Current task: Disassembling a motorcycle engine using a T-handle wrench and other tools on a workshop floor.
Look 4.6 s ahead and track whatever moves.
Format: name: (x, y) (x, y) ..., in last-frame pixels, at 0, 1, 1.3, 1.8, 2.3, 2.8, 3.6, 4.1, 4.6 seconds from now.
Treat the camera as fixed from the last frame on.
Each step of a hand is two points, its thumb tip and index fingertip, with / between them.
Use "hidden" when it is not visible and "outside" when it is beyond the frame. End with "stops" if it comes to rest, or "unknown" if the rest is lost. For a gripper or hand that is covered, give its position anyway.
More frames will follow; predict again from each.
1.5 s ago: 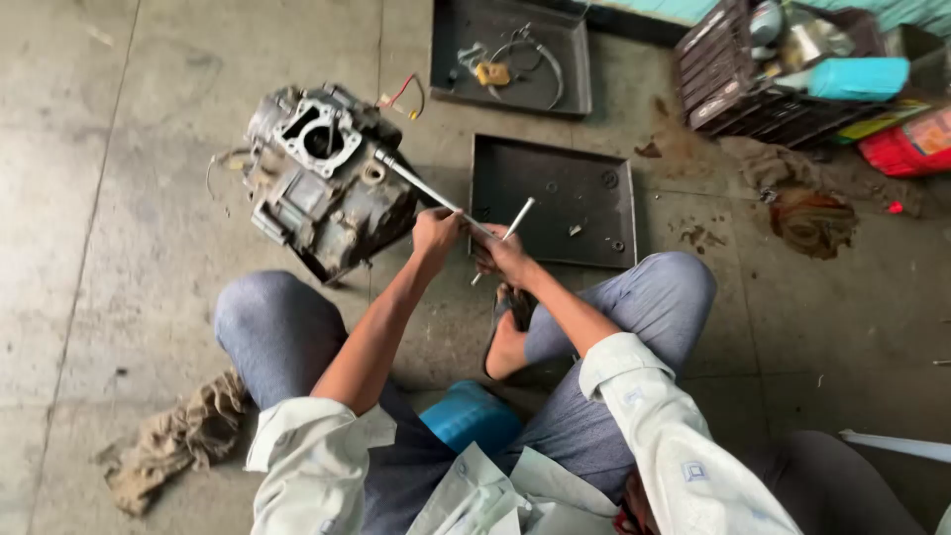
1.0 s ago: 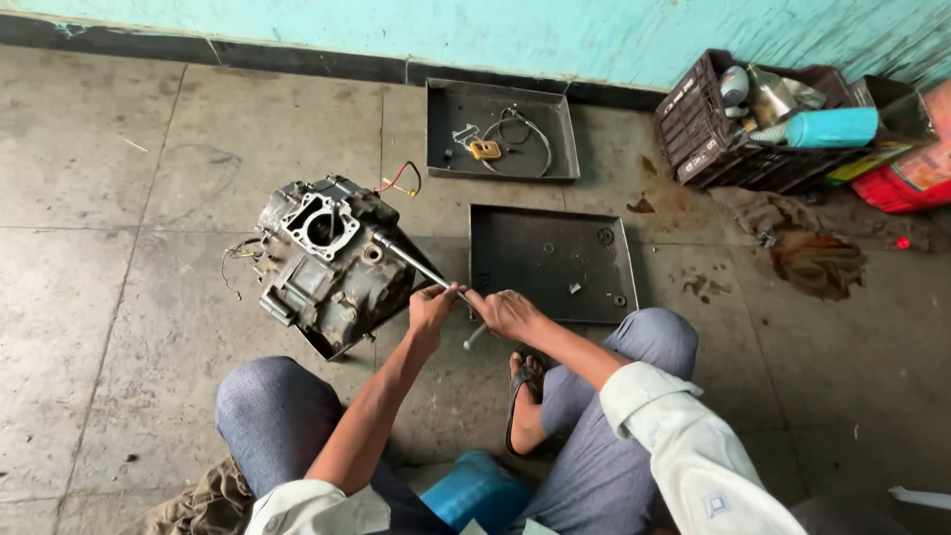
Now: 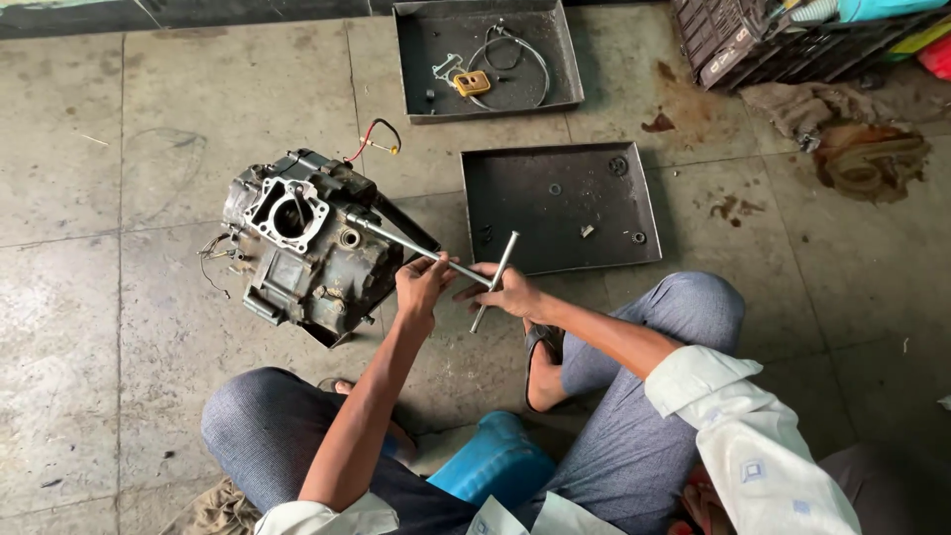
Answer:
left hand: (444, 256)/(449, 259) (447, 250)/(451, 245) (456, 254)/(452, 248) (449, 251)/(451, 244) (454, 256)/(450, 242) (452, 253)/(451, 238) (449, 243)/(442, 236) stops
right hand: (475, 300)/(457, 275) (500, 275)/(484, 251) (504, 283)/(471, 267) (529, 261)/(540, 225) (507, 286)/(468, 262) (530, 268)/(512, 239) (500, 280)/(468, 263) (518, 287)/(498, 266) (489, 359)/(466, 350)

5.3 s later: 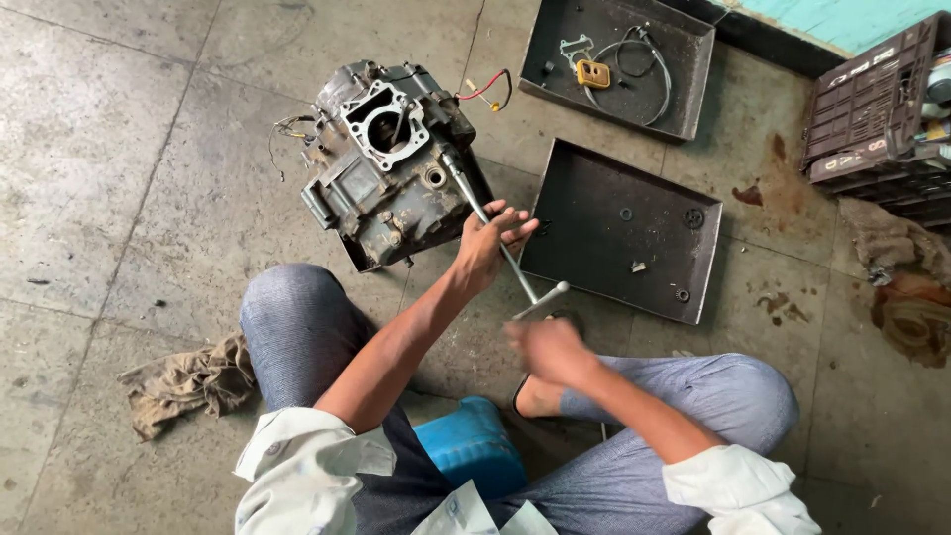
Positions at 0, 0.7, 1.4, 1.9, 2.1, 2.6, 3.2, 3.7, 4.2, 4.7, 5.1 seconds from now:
steel T-handle socket wrench: (495, 235) (501, 228) (508, 233) (496, 236) (502, 231) (513, 218) stops
left hand: (511, 211)/(505, 204) (519, 208)/(509, 197) (520, 206)/(508, 194) (515, 208)/(506, 197) (516, 204)/(507, 192) (534, 215)/(517, 196) (536, 239)/(541, 228) (536, 236)/(538, 223) (535, 230)/(534, 218) (540, 227)/(534, 215) (529, 230)/(530, 213)
right hand: (522, 347)/(514, 335) (547, 336)/(537, 328) (556, 295)/(567, 294) (540, 313)/(517, 282) (550, 308)/(538, 268) (562, 279)/(551, 251) (603, 272)/(592, 246) (606, 269)/(599, 254) (539, 325)/(512, 300) (592, 270)/(577, 239) (554, 319)/(544, 295)

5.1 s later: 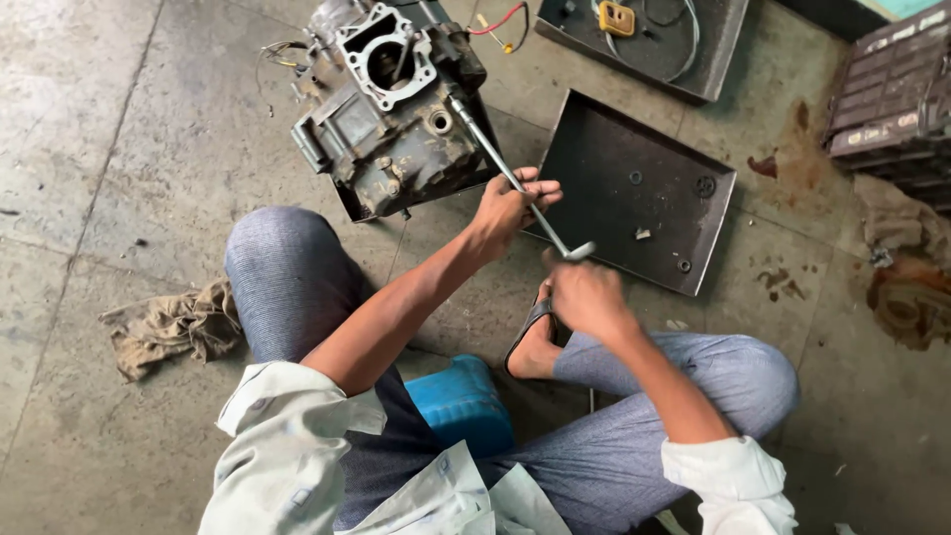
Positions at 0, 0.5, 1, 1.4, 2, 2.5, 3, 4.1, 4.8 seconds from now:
left hand: (533, 191)/(535, 174) (532, 188)/(532, 169) (531, 183)/(527, 165) (531, 182)/(525, 160) (524, 177)/(520, 155) (525, 167)/(521, 150) (521, 169)/(519, 148) (520, 173)/(516, 145) (516, 169)/(512, 138)
right hand: (554, 285)/(544, 261) (537, 278)/(520, 260) (589, 241)/(582, 201) (567, 282)/(562, 258) (552, 296)/(525, 273) (540, 297)/(513, 269) (569, 273)/(542, 235) (605, 249)/(593, 213) (561, 271)/(536, 220)

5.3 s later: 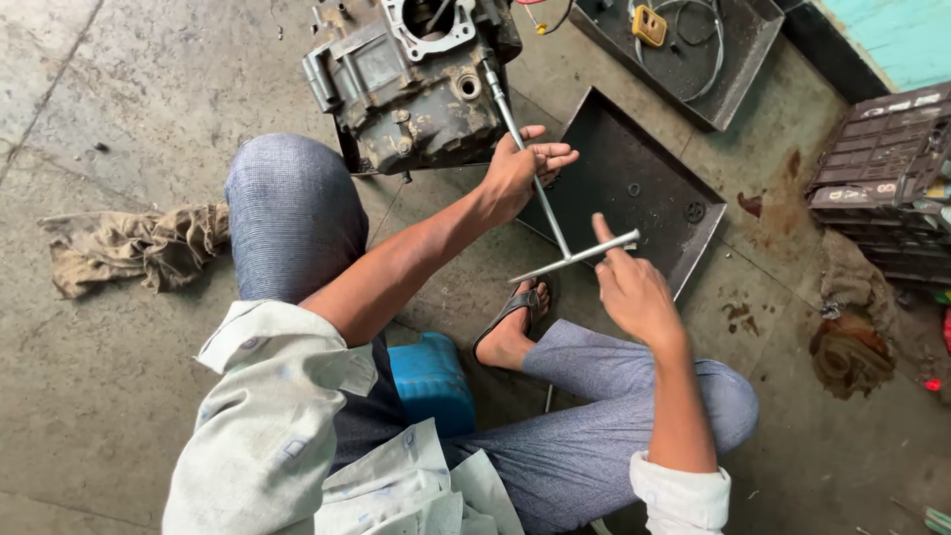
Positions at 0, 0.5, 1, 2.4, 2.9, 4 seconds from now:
right hand: (601, 273)/(600, 218) (599, 276)/(594, 230) (591, 282)/(581, 224) (584, 281)/(582, 221) (588, 296)/(573, 230) (539, 321)/(516, 273)

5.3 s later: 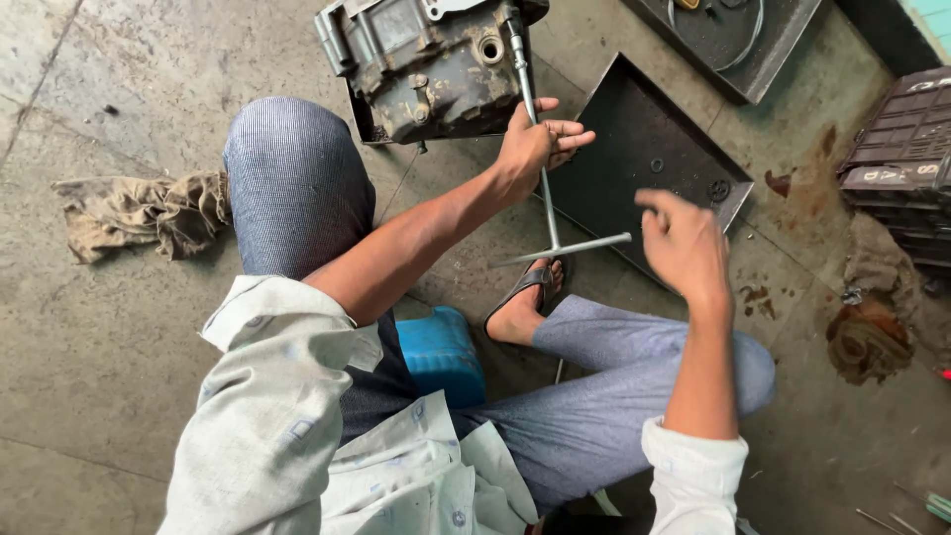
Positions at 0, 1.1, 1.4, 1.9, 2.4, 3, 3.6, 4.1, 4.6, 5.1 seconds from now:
steel T-handle socket wrench: (538, 146) (513, 182) (512, 189) (501, 192) (488, 195) (507, 180) (546, 180) (568, 146) (563, 138) (562, 138)
small dark engine bolt: hidden (554, 5) (583, 41) (590, 160) (566, 153) (562, 142) (562, 142) hidden hidden hidden
left hand: (553, 128)/(548, 100) (520, 182)/(527, 154) (519, 188)/(526, 158) (506, 207)/(520, 174) (492, 209)/(506, 176) (511, 187)/(521, 154) (558, 176)/(555, 156) (580, 161)/(566, 144) (575, 159)/(560, 134) (576, 166)/(553, 132)
right hand: (646, 216)/(642, 195) (547, 55)/(553, 55) (569, 82)/(572, 83) (596, 192)/(597, 189) (575, 181)/(577, 178) (613, 189)/(607, 170) (563, 240)/(543, 234) (587, 203)/(578, 184) (581, 197)/(572, 184) (578, 199)/(572, 182)

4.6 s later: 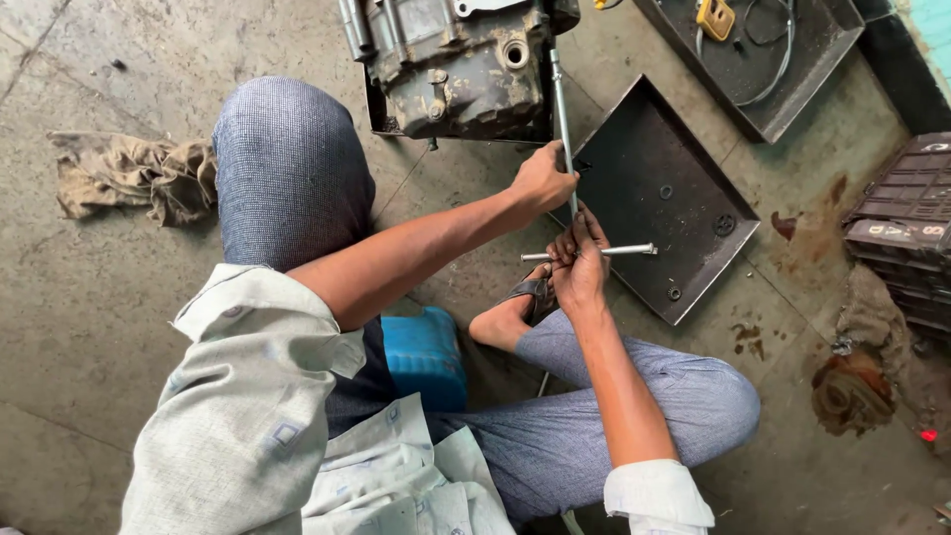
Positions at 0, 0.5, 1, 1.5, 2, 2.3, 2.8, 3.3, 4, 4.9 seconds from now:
left hand: (577, 178)/(565, 149) (577, 185)/(559, 146) (587, 183)/(562, 161) (590, 181)/(559, 156) (589, 181)/(558, 152) (589, 183)/(556, 149) (592, 188)/(559, 156) (586, 203)/(561, 174) (579, 184)/(568, 177) (594, 177)/(584, 181)
right hand: (578, 219)/(571, 204) (575, 221)/(571, 202) (570, 222)/(567, 202) (570, 220)/(566, 199) (572, 218)/(567, 199) (567, 216)/(563, 196) (566, 213)/(562, 199) (564, 216)/(563, 225) (562, 216)/(567, 196) (578, 223)/(583, 209)

